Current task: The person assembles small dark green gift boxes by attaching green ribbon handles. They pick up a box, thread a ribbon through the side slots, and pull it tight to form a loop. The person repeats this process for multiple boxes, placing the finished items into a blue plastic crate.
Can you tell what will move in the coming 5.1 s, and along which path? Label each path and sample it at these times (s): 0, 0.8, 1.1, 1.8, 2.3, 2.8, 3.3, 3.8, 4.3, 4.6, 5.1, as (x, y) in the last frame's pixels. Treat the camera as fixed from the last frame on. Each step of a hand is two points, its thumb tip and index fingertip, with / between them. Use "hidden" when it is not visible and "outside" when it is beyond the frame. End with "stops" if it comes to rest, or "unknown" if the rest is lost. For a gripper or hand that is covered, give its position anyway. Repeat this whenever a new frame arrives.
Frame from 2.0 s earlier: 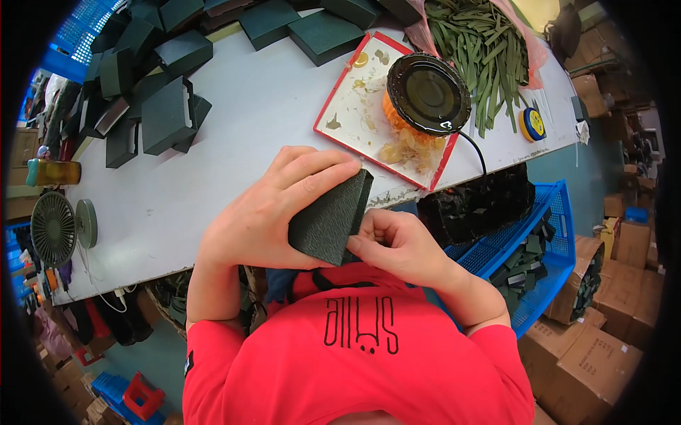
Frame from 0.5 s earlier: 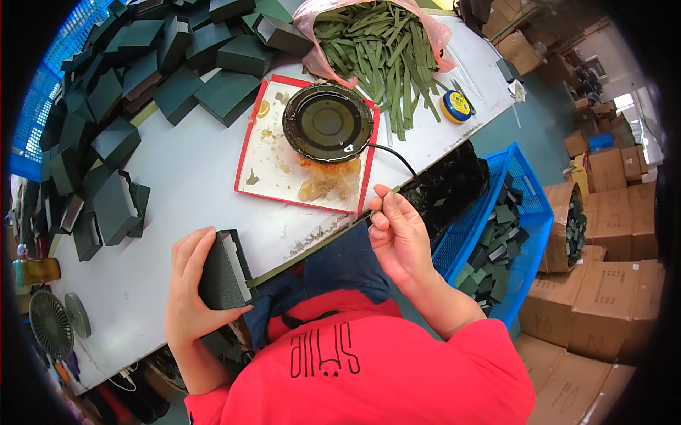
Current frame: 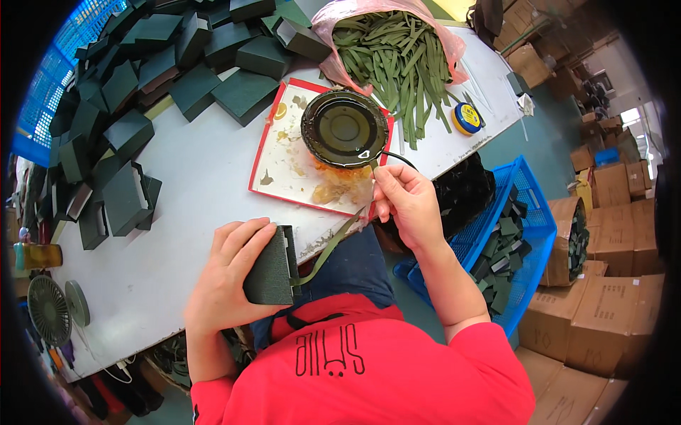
dark green gift box: (272, 267) (273, 268) (281, 269) (286, 281) (285, 278) (240, 251) (202, 251) (205, 237) (225, 244) (227, 244) (242, 240)
green ribbon: (340, 234) (342, 241) (335, 284) (330, 301) (329, 284) (307, 231) (191, 175) (205, 210) (224, 250) (225, 253) (242, 249)
green ribbon: hidden hidden hidden hidden hidden hidden (423, 120) (426, 125) (427, 144) (435, 170) (377, 198)
left hand: (280, 296)/(273, 229) (282, 300)/(274, 228) (288, 299)/(283, 220) (292, 305)/(297, 233) (286, 301)/(294, 232) (249, 280)/(231, 213) (181, 242)/(174, 233) (218, 269)/(201, 262) (240, 271)/(221, 216) (241, 272)/(224, 216) (258, 267)/(237, 209)
right hand: (379, 172)/(372, 176) (380, 175)/(380, 184) (338, 239)/(342, 241) (312, 256)/(329, 263) (311, 250)/(321, 269) (385, 186)/(375, 184) (414, 113)/(419, 120) (421, 120)/(423, 122) (439, 147)/(431, 128) (438, 179)/(438, 165) (383, 183)/(374, 187)

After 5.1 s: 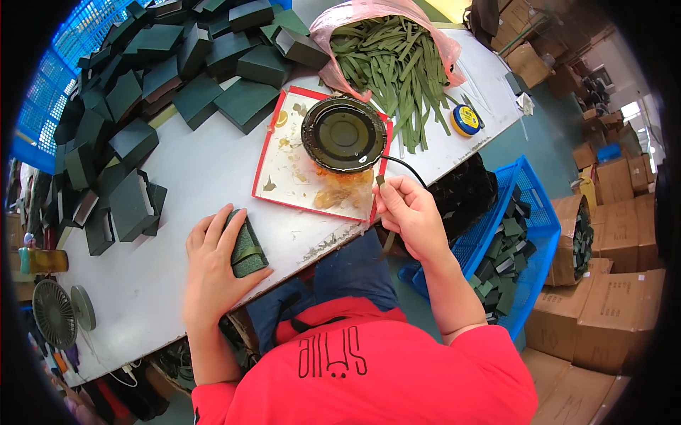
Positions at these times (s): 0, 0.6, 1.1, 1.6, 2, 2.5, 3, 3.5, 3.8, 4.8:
dark green gift box: (246, 245) (244, 246) (242, 245) (233, 270) (240, 272) (232, 257) (254, 261) (245, 264) (252, 261) (248, 267)
green ribbon: (246, 254) (246, 255) (242, 258) (253, 281) (261, 285) (249, 273) (249, 285) (239, 283) (249, 282) (254, 288)
green ribbon: (377, 202) (379, 226) (373, 231) (299, 278) (305, 278) (304, 259) (327, 249) (336, 242) (341, 238) (335, 271)
left hand: (262, 271)/(240, 215) (263, 272)/(240, 215) (264, 274)/(235, 212) (288, 297)/(275, 217) (291, 296)/(285, 223) (284, 281)/(261, 209) (284, 297)/(257, 223) (266, 298)/(238, 229) (273, 296)/(248, 228) (287, 305)/(266, 221)
right hand: (382, 187)/(374, 191) (366, 170)/(365, 184) (370, 193)/(370, 202) (301, 279)/(312, 284) (300, 282)/(317, 287) (315, 267)/(314, 262) (367, 218)/(347, 210) (389, 187)/(375, 187) (379, 175)/(369, 182) (336, 230)/(338, 238)

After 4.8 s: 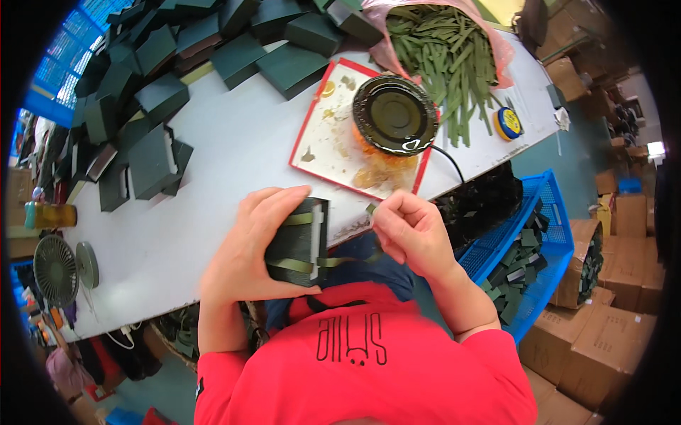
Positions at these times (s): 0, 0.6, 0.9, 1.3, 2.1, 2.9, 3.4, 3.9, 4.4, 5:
dark green gift box: (298, 242) (302, 262) (311, 263) (316, 261) (265, 238) (145, 283) stops
dark green gift box: (153, 160) (153, 160) (153, 160) (153, 160) (153, 160) (153, 160) (213, 186) (275, 209) stops
green ribbon: (287, 263) (294, 279) (304, 283) (304, 280) (253, 254) hidden hidden (142, 277) stops
green ribbon: (370, 255) (364, 281) (348, 270) (356, 271) (337, 227) (147, 215) stops
green ribbon: hidden hidden hidden hidden (489, 118) (483, 127) (480, 165) (434, 171) (419, 183) (419, 178)
left hand: (311, 284)/(305, 193) (318, 294)/(328, 207) (318, 292)/(336, 216) (318, 294)/(334, 212) (274, 275)/(243, 193) (159, 197)/(142, 134) (216, 217)/(203, 145) (279, 236)/(274, 176) stops
right hand: (377, 212)/(376, 221) (338, 233)/(350, 244) (337, 232)/(348, 246) (340, 229)/(343, 248) (492, 126)/(492, 129) (481, 133)/(478, 121) (480, 161)/(474, 146) (429, 180)/(417, 173) (427, 164)/(418, 169) (421, 154)/(417, 165)

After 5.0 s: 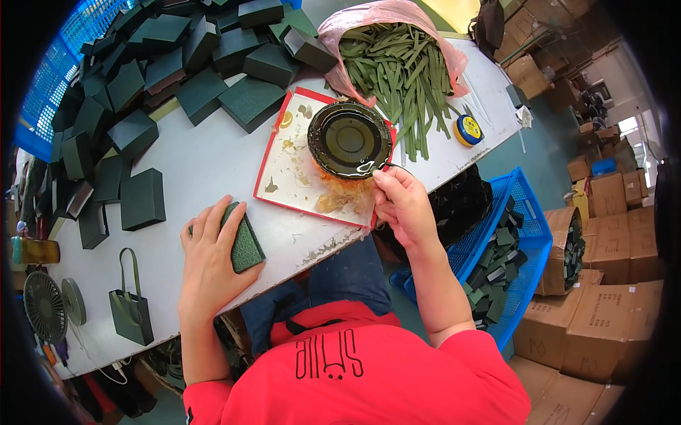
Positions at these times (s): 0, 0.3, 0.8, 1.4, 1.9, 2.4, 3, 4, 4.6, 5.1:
dark green gift box: (244, 240) (247, 244) (263, 269) (275, 276) (252, 264) (274, 272) (273, 265) (291, 253) (255, 265) (262, 272)
green ribbon: (380, 197) (376, 213) (304, 280) (313, 270) (320, 261) (315, 262) (310, 264) (322, 262) (300, 268) (303, 275)
metal thread snips: (472, 117) (472, 117) (472, 117) (472, 117) (472, 117) (472, 117) (472, 117) (472, 117) (478, 122) (445, 184)
left hand: (253, 264)/(240, 207) (262, 274)/(241, 207) (287, 298)/(280, 214) (286, 291)/(296, 228) (275, 286)/(268, 212) (284, 289)/(288, 222) (283, 285)/(284, 217) (284, 283)/(274, 209) (269, 287)/(256, 209) (275, 293)/(268, 217)
right hand: (379, 174)/(376, 185) (379, 201)/(376, 207) (305, 282)/(314, 288) (302, 287)/(319, 293) (382, 220)/(359, 211) (298, 280)/(311, 281) (312, 263)/(320, 260) (405, 217)/(419, 201) (478, 123)/(481, 125) (457, 181)/(443, 167)

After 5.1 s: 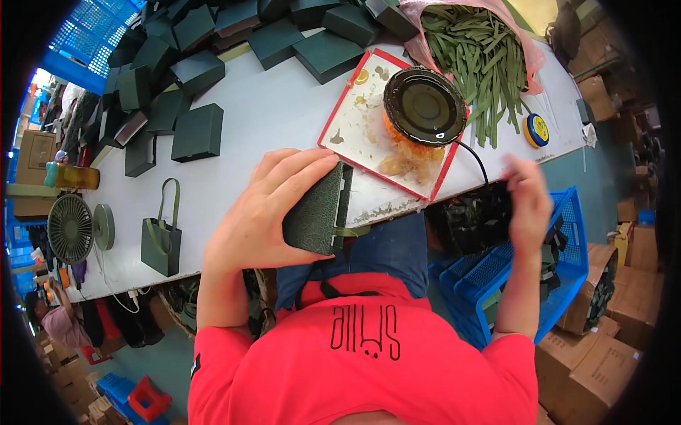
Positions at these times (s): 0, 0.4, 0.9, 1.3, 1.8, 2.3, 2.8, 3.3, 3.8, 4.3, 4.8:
dark green gift box: (319, 210) (326, 225) (328, 231) (330, 232) (333, 236) (323, 219) (330, 217) (309, 211) (315, 207) (338, 213) (317, 218)
green ribbon: (354, 231) (355, 246) (360, 253) (358, 255) (361, 259) (355, 240) (358, 237) (345, 233) (356, 230) (367, 235) (411, 220)
metal thread snips: (511, 175) (369, 224) (371, 227) (370, 233) (365, 242) (449, 210) (401, 234) (565, 161) (557, 127) (556, 121) (556, 121)
left hand: (320, 245)/(333, 161) (326, 257)/(346, 174) (321, 264)/(350, 180) (322, 263)/(353, 182) (326, 266)/(358, 188) (324, 258)/(341, 170) (331, 255)/(348, 167) (310, 251)/(318, 164) (313, 252)/(316, 159) (337, 244)/(354, 163) (314, 255)/(319, 173)
right hand: (523, 175)/(511, 158) (392, 229)/(377, 205) (389, 234)/(372, 212) (390, 237)/(374, 216) (380, 246)/(365, 230) (410, 259)/(404, 215) (368, 239)/(366, 232) (563, 155)/(559, 162) (556, 126)/(561, 130) (366, 274)/(343, 264) (445, 206)/(424, 191)

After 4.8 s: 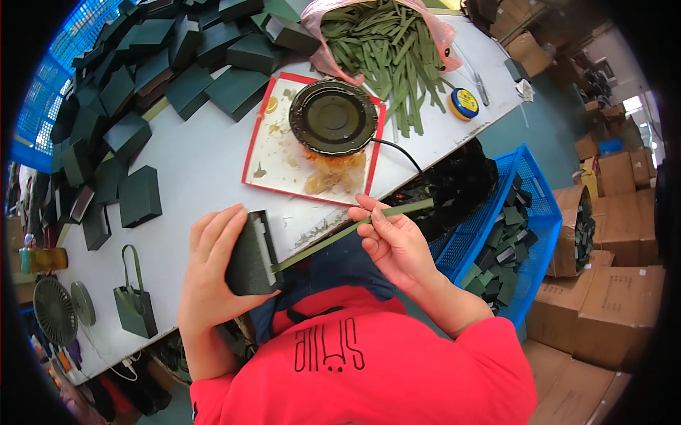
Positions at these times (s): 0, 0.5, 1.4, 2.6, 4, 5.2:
dark green gift box: (253, 255) (237, 251) (195, 238) stops
green ribbon: (354, 228) (330, 227) (286, 217) stops
left hand: (267, 287)/(244, 213) (253, 282)/(223, 208) (354, 250)/(355, 240) (360, 248)/(354, 247) (409, 254)/(419, 240) (430, 243)/(422, 231)
right hand: (380, 207)/(357, 198) (420, 177)/(412, 165) (355, 246)/(381, 242) (436, 255)/(430, 241) (390, 267)/(389, 263) (423, 249)/(416, 233)

